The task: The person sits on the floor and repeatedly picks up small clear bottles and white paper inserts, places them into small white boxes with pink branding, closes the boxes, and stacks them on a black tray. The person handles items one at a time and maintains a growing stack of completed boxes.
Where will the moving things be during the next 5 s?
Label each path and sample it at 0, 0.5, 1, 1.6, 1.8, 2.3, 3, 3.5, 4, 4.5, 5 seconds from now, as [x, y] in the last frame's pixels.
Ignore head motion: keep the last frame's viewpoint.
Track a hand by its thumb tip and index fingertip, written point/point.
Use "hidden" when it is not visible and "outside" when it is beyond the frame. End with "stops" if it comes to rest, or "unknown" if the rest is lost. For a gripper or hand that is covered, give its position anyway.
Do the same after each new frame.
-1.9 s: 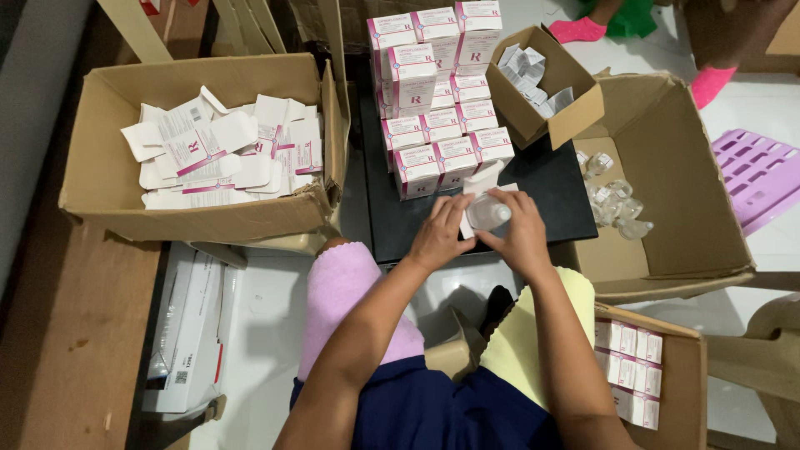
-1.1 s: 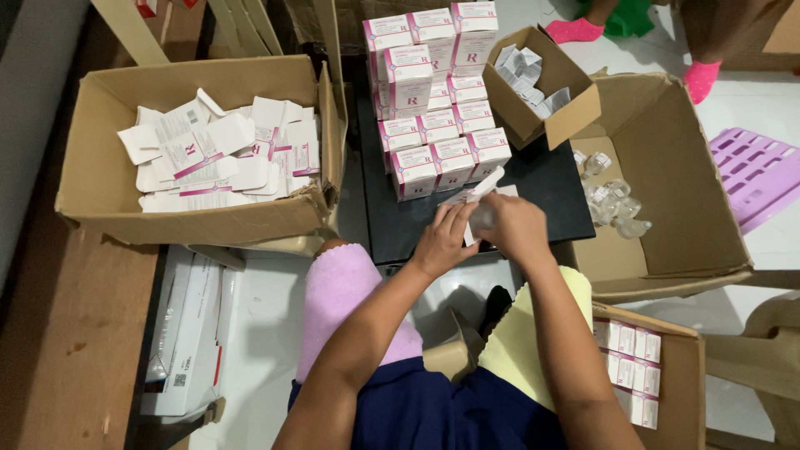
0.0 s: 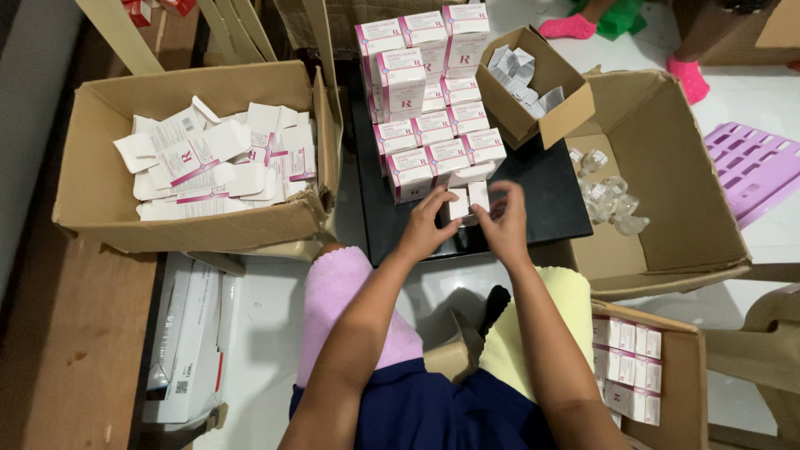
white and pink carton: [468, 200] [471, 205] [468, 205] [489, 200] [500, 111] [442, 76] stops
white and pink carton: [194, 156] [194, 156] [194, 156] [194, 156] [194, 156] [194, 156] [194, 156] [199, 92] [431, 227] [466, 223] [459, 240]
left hand: [459, 222]/[454, 199] [461, 224]/[455, 199] [460, 223]/[446, 205] [462, 216]/[453, 186] [417, 148]/[369, 101] [416, 120]/[371, 76] [236, 157]/[235, 122] [236, 115]/[174, 62] [403, 172]/[424, 145] [471, 236]/[462, 196] [467, 246]/[450, 194]
right hand: [477, 204]/[491, 188] [485, 204]/[485, 200] [471, 219]/[472, 210] [500, 217]/[511, 194] [513, 135]/[531, 105] [448, 102]/[454, 69] [418, 192]/[415, 169] [427, 207]/[428, 183] [445, 242]/[451, 180] [501, 196]/[507, 174] [494, 215]/[486, 205]

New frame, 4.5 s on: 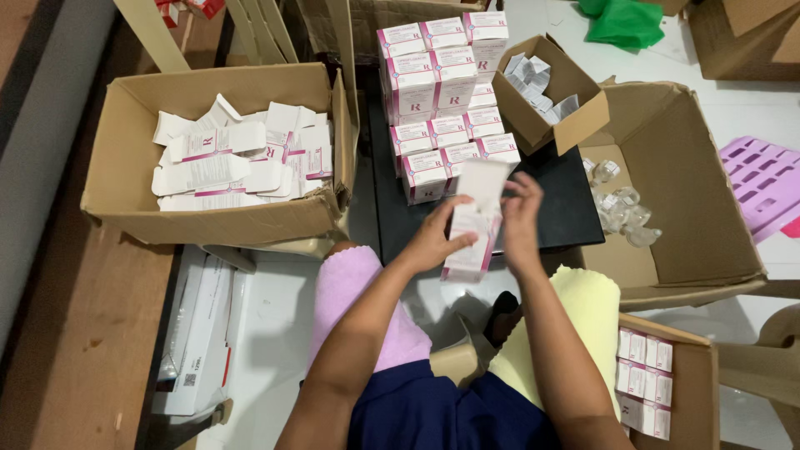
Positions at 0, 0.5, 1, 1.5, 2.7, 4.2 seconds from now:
white and pink carton: [474, 225] [467, 241] [463, 237] [458, 232] [478, 217] [480, 209]
left hand: [478, 238]/[469, 199] [474, 248]/[458, 197] [472, 247]/[456, 193] [464, 236]/[444, 187] [480, 240]/[450, 195] [481, 240]/[472, 221]
right hand: [508, 199]/[514, 178] [501, 217]/[493, 208] [491, 226]/[482, 218] [472, 241]/[465, 220] [519, 205]/[504, 205] [533, 103]/[533, 101]

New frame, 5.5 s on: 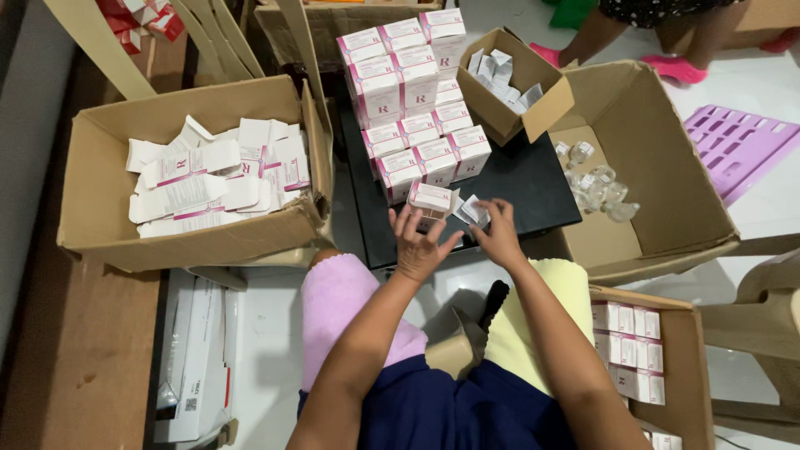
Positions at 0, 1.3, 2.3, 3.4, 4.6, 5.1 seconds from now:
small clear bottle: hidden hidden hidden [572, 171] [511, 213] [513, 204]
small clear bottle: hidden hidden hidden [577, 139] hidden [480, 192]
left hand: [459, 231]/[441, 221] [491, 256]/[496, 247] [604, 148]/[607, 135] [583, 160]/[585, 142] [500, 205]/[504, 174] [450, 231]/[451, 212]
right hand: [473, 228]/[478, 204] [501, 203]/[504, 193] [567, 218]/[568, 215] [558, 179]/[564, 180] [516, 196]/[508, 204] [480, 228]/[492, 214]

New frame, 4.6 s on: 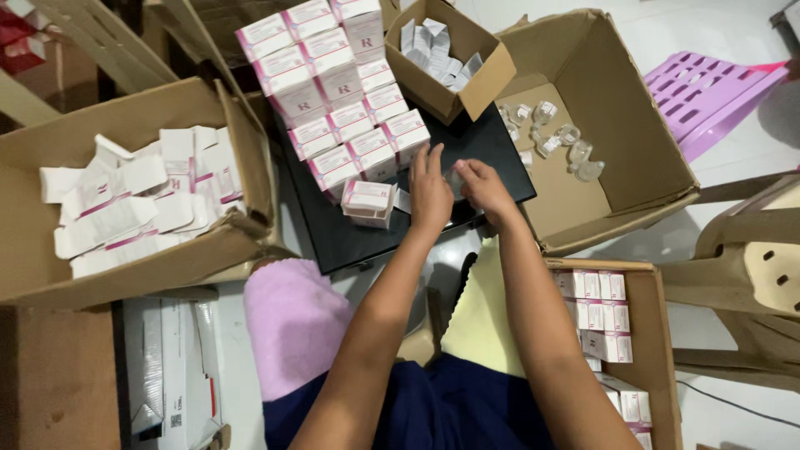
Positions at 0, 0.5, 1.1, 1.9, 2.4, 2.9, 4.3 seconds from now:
white and pink carton: [368, 202] [366, 193] [375, 193] [375, 193] [375, 193] [375, 193] [389, 183]
white paper insert: [402, 200] [413, 199] [481, 199] [480, 207] [471, 195] [465, 195] [363, 190]
small clear bottle: [456, 183] [454, 175] [454, 175] [472, 187] [465, 176] [469, 178] [391, 185]
left hand: [441, 178]/[440, 146] [383, 217]/[379, 199] [460, 203]/[448, 164] [481, 204]/[462, 174] [474, 197]/[448, 163] [463, 200]/[450, 183] [397, 209]/[359, 185]
right hand: [459, 164]/[454, 173] [427, 203]/[437, 186] [504, 182]/[505, 177] [488, 175]/[485, 175] [483, 187]/[485, 179] [468, 195]/[488, 175] [375, 205]/[401, 166]

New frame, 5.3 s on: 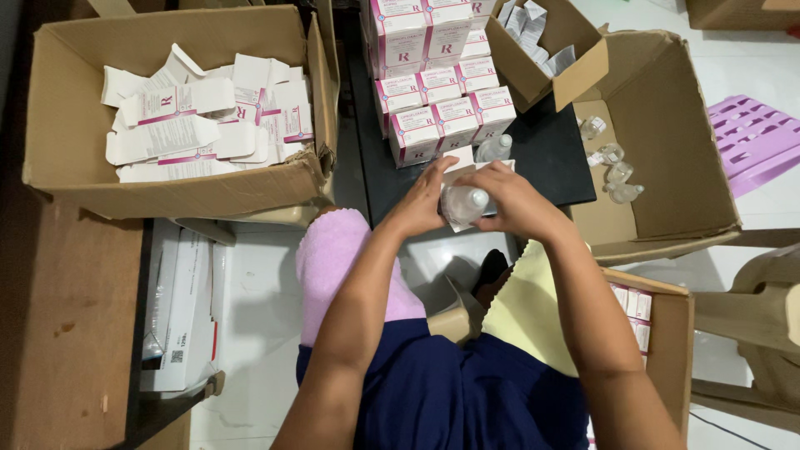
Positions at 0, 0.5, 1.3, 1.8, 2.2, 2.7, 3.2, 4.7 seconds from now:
white and pink carton: [460, 198] [460, 194] [458, 195] [457, 189] [466, 180] [450, 178] [466, 175] [500, 22]
small clear bottle: [466, 202] [462, 186] [457, 191] hidden hidden hidden hidden hidden
white and pink carton: [162, 140] [162, 140] [162, 140] [162, 140] [162, 140] [162, 140] [162, 140] [184, 151]
left hand: [459, 221]/[455, 158] [451, 218]/[450, 154] [449, 218]/[446, 153] [456, 214]/[438, 149] [462, 197]/[450, 170] [459, 203]/[436, 161] [470, 202]/[443, 157] [241, 128]/[236, 119]
right hand: [479, 225]/[458, 181] [486, 202]/[457, 165] [471, 206]/[446, 174] [464, 195]/[437, 176] [488, 165]/[494, 152] [443, 197]/[450, 182] [468, 196]/[476, 167] [408, 203]/[395, 190]

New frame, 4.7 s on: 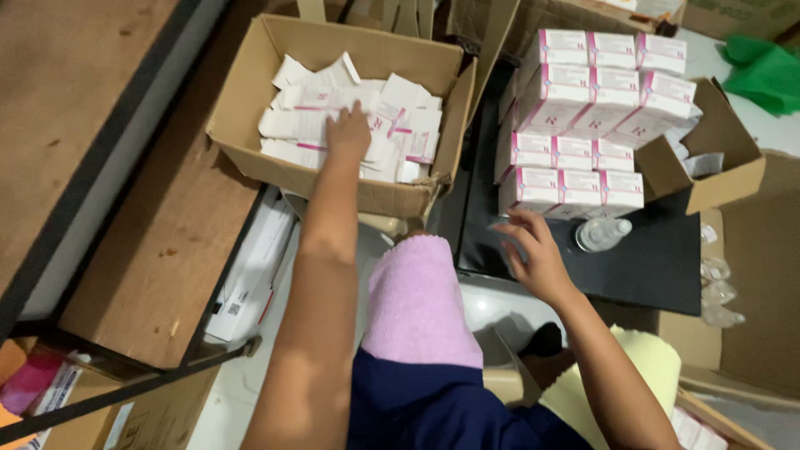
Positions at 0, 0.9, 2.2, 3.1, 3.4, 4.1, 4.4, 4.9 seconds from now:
white and pink carton: [312, 127] [606, 268] [567, 285] [562, 229] stops
white paper insert: hidden hidden hidden hidden hidden [696, 125] [695, 183] [629, 283]
left hand: [365, 122]/[362, 113] [585, 233]/[598, 200] [568, 265]/[565, 222] [559, 259]/[545, 215] [563, 257]/[546, 214] [577, 273]/[567, 239] [594, 322]/[604, 305] [608, 250]/[588, 210]
right hand: [506, 245]/[500, 229] [591, 252]/[641, 223] [601, 280]/[596, 260] [659, 222]/[658, 222] [681, 152]/[683, 155] [706, 135]/[709, 123] [719, 187]/[725, 180] [650, 276]/[656, 283]

